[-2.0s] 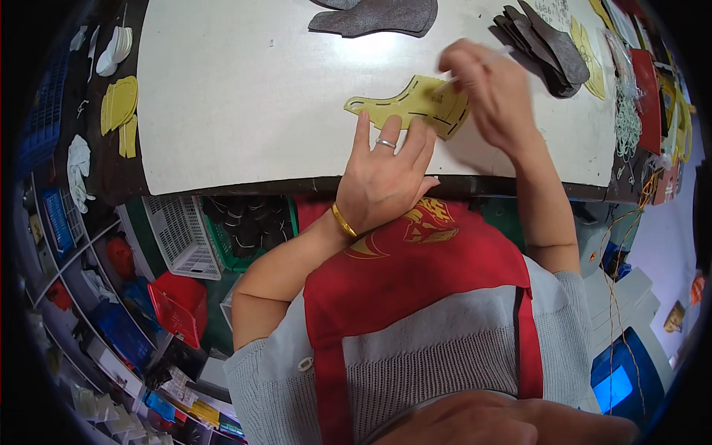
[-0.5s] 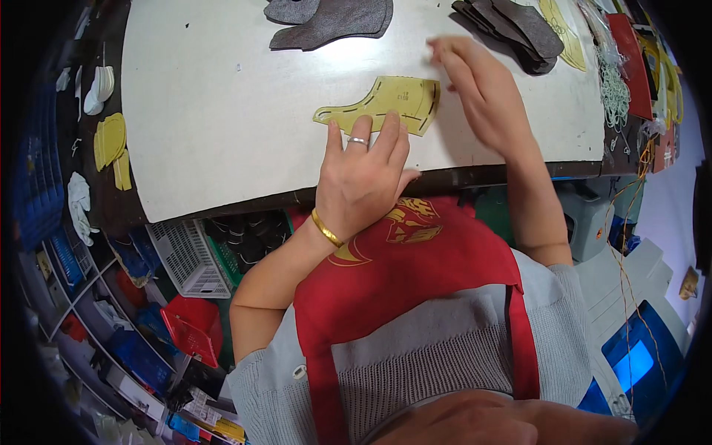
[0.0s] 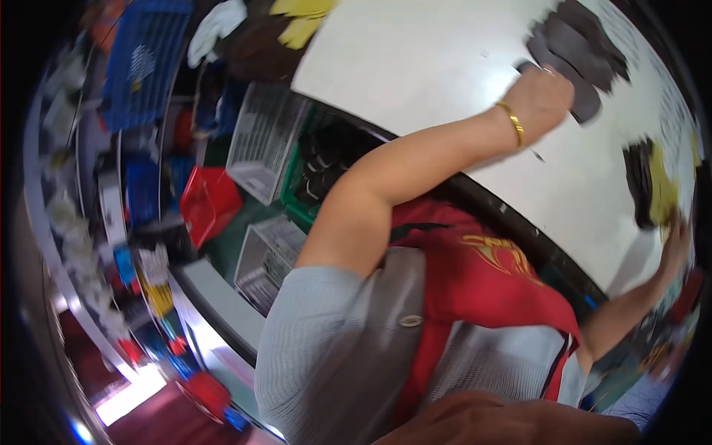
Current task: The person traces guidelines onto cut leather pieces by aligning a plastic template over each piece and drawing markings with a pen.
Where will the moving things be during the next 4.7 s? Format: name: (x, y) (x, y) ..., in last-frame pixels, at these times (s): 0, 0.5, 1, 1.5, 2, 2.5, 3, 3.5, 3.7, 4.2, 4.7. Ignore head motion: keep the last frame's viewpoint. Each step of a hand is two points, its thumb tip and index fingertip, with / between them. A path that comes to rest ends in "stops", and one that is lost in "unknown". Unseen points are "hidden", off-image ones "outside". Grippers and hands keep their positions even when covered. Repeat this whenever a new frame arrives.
yellow plastic template: (662, 191) (622, 172) (550, 178) (549, 180) (547, 176) (560, 173) (567, 180) (534, 174) stops
white marking pen: hidden hidden (593, 182) (598, 182) (588, 188) (593, 189) (583, 171) (568, 148) (565, 163) (580, 210) (569, 231)
dark brown leather piece: (573, 95) (564, 178) hidden hidden hidden hidden hidden hidden hidden hidden hidden
left hand: (552, 107)/(556, 103) (537, 183)/(541, 178) (520, 226)/(539, 186) (526, 198)/(542, 179) (524, 204)/(541, 188) (536, 233)/(552, 199) (537, 239)/(558, 205) (524, 238)/(543, 211) (523, 241)/(548, 210) unknown
right hand: (677, 211)/(678, 203) (644, 189)/(641, 175) (580, 178)/(577, 173) (582, 182)/(584, 179) (580, 188)/(584, 187) (589, 187)/(593, 180) (619, 190)/(616, 185) (544, 137)/(542, 143) (551, 151)/(555, 153) (565, 193)/(570, 195) (565, 206)/(571, 215)

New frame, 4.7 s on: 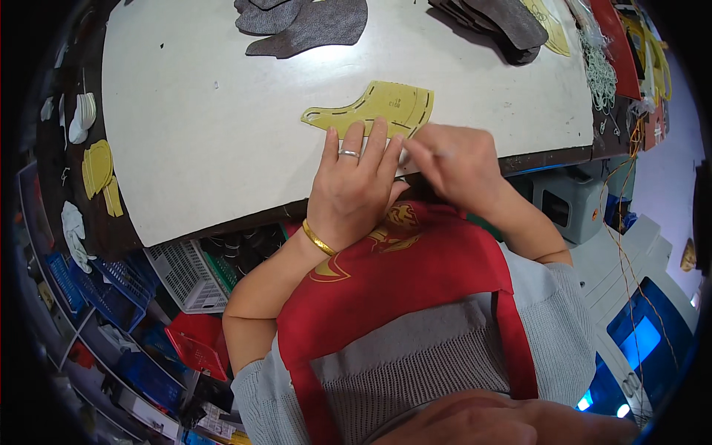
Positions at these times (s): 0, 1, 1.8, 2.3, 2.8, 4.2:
yellow plastic template: (378, 111) (395, 98) (390, 116) (384, 115) (387, 108) (387, 108)
white marking pen: (436, 152) (455, 70) (445, 87) (439, 83) (359, 86) hidden
dark brown leather piece: (317, 27) (376, 127) hidden hidden hidden hidden
left hand: (397, 187)/(398, 140) (394, 184)/(387, 137) (367, 154)/(372, 133) (383, 160)/(388, 130) (405, 181)/(397, 142) (403, 178)/(403, 137)
right hand: (411, 134)/(425, 135) (437, 63)/(434, 62) (426, 94)/(427, 87) (429, 85)/(432, 79) (320, 108)/(329, 103) (445, 79)/(438, 75)

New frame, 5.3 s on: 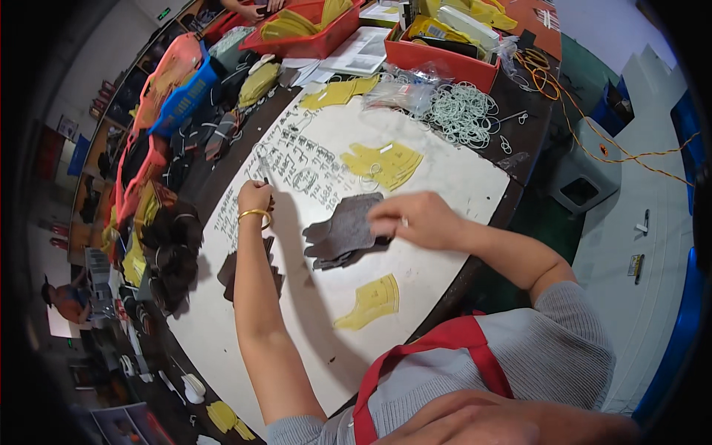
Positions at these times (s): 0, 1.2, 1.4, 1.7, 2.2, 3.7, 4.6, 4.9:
yellow plastic template: (370, 304) (366, 283) (398, 314) (367, 288) (358, 238) (351, 334) (344, 343) (344, 343)
white marking pen: (403, 220) (391, 251) (411, 251) (395, 308) hidden (379, 307) (317, 345) (349, 332)
left hand: (270, 185)/(263, 182) (405, 315)/(392, 298) (417, 344)/(409, 324) (342, 332)/(337, 316) (280, 321)/(280, 315) (362, 361)/(360, 342) (401, 346)/(371, 334) (398, 348)/(377, 338)
right hand: (374, 226)/(372, 211) (378, 266)/(372, 262) (397, 268)/(391, 264) (382, 324)/(368, 313) (379, 264)/(374, 262) (373, 315)/(370, 305) (313, 350)/(307, 347) (344, 354)/(345, 346)

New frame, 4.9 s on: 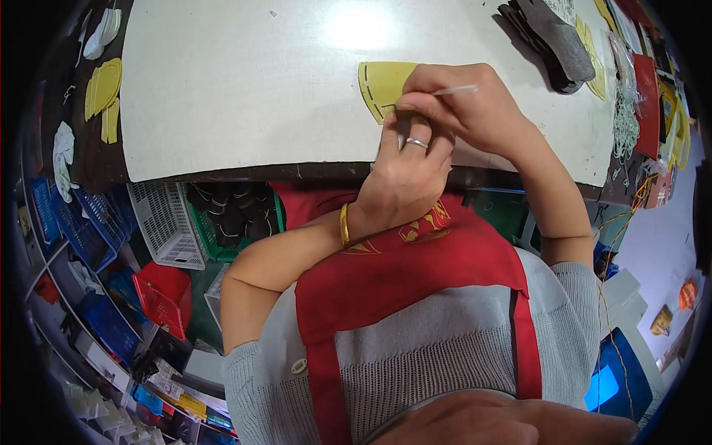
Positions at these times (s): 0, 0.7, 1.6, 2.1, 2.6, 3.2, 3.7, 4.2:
yellow plastic template: (395, 89) (395, 89) (459, 70) (471, 53) (387, 93) stops
white marking pen: (452, 91) (485, 97) (501, 91) (543, 88) (436, 92) (440, 100) (469, 105) (372, 83)
dark brown leather piece: outside outside outside (407, 90) (408, 124) hidden hidden hidden
left hand: (441, 165)/(439, 131) (436, 167)/(448, 122) (425, 98)/(435, 76) (361, 116)/(377, 101) (362, 131)/(376, 115) (366, 119)/(388, 101) (391, 141)/(411, 106) (425, 164)/(422, 120)
right hand: (405, 103)/(412, 97) (453, 91)/(467, 88) (490, 97)/(495, 88) (516, 77)/(506, 72) (426, 97)/(428, 90) (437, 112)/(437, 98) (469, 100)/(468, 87) (339, 100)/(356, 92)

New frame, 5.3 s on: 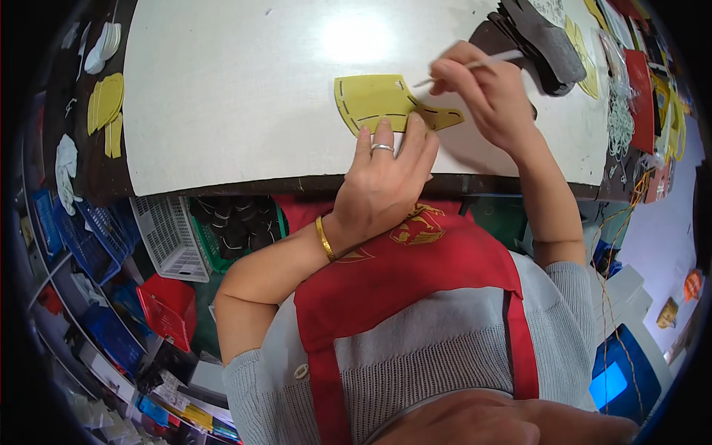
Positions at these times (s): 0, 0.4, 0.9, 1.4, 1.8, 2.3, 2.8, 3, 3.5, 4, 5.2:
yellow plastic template: (386, 105) (386, 105) (386, 105) (386, 105) (386, 105) (386, 98) (592, 79) (595, 84) (400, 106) (394, 110) (381, 104)
white marking pen: (473, 65) (470, 97) (509, 88) (491, 84) (464, 112) (407, 89) (619, 110) (625, 108) (467, 108) (440, 123) (388, 99)
dark brown leather piece: outside outside outside outside outside outside outside outside (393, 132) (416, 143) hidden
left hand: (420, 172)/(426, 135) (419, 171)/(429, 131) (409, 152)/(428, 124) (401, 139)/(429, 119) (403, 142)/(424, 121) (396, 139)/(417, 123) outside outside (365, 153)/(379, 139) (368, 148)/(390, 129) (418, 177)/(423, 146)
right hand: (427, 72)/(428, 74) (441, 93)/(451, 93) (477, 82)/(467, 90) (467, 74)/(450, 81) (435, 103)/(449, 99) (424, 100)/(431, 92) (595, 90)/(588, 80) (610, 84)/(597, 81) (443, 109)/(440, 100) (431, 119)/(433, 104) (359, 117)/(372, 112)

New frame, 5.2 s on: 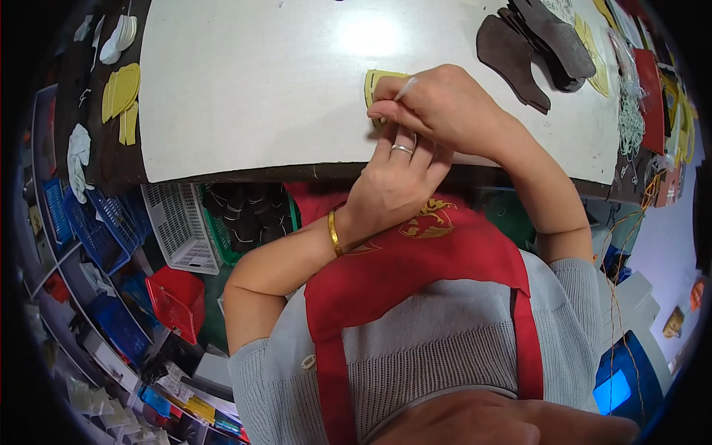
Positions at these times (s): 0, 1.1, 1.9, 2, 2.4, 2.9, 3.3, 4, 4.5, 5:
yellow plastic template: (384, 87) (384, 87) (497, 61) (526, 54) (423, 86) (390, 90) (399, 92) (355, 80) stops
white marking pen: (404, 90) (497, 120) (544, 86) (565, 79) (486, 92) (437, 93) (473, 91) (383, 83) (379, 99) (430, 110)
dark brown leather piece: hidden hidden (484, 72) (508, 59) stops
dark brown leather piece: outside outside outside outside (381, 90) (423, 119) hidden hidden hidden hidden
left hand: (433, 169)/(438, 138) (440, 157)/(448, 134) (412, 44)/(418, 29) (378, 9)/outside (386, 134)/(396, 119) (374, 133)/(389, 111) (379, 133)/(413, 109) (429, 158)/(433, 124) stops
right hand: (376, 107)/(389, 104) (464, 109)/(471, 110) (520, 94)/(521, 87) (549, 85)/(547, 78) (467, 93)/(463, 85) (430, 95)/(433, 89) (457, 105)/(464, 93) (356, 103)/(371, 97) (363, 107)/(358, 97) (395, 108)/(403, 101)

